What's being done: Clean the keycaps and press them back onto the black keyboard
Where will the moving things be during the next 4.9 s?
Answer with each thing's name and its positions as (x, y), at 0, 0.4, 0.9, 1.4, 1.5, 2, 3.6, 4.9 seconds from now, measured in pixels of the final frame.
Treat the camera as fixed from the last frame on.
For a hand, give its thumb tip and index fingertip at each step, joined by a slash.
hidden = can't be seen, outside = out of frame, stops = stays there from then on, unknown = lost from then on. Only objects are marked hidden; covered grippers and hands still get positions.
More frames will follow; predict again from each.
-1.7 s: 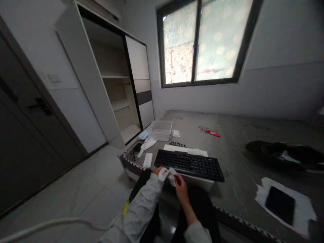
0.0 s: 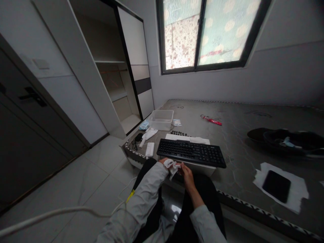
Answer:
right hand: (181, 163)/(176, 165) (175, 166)/(174, 162) stops

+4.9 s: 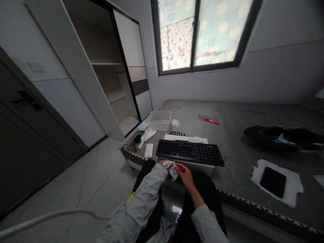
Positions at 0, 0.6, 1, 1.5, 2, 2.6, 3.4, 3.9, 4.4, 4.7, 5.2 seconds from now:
black keycap: (175, 167) (177, 167) (180, 167) (182, 169) (175, 167) (177, 165) (185, 163) (184, 161) (177, 149) hidden hidden
right hand: (175, 167)/(174, 165) (176, 168)/(175, 165) (177, 168)/(177, 163) (178, 168)/(177, 165) (175, 168)/(175, 165) (176, 167)/(176, 164) (184, 162)/(187, 163) (182, 161)/(185, 162) (176, 150)/(178, 149) (178, 146)/(178, 145) (179, 146)/(177, 145)

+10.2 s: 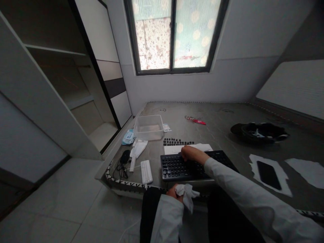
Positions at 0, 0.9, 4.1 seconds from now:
white cleaning wipe: (187, 194) (186, 195) (186, 187)
left hand: (185, 191)/(184, 189) (184, 191)/(183, 188) (186, 185)/(181, 182)
right hand: (188, 159)/(184, 159) (188, 157)/(186, 158) (198, 187)/(193, 187)

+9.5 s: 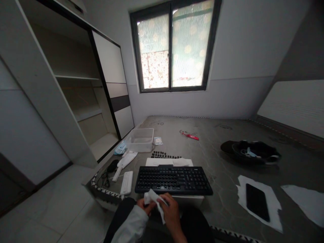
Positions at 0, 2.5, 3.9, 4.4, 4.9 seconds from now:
right hand: (158, 198)/(157, 200) (155, 204)/(155, 198) (158, 199)/(157, 198) (157, 200)/(157, 198) (160, 197)/(162, 195)

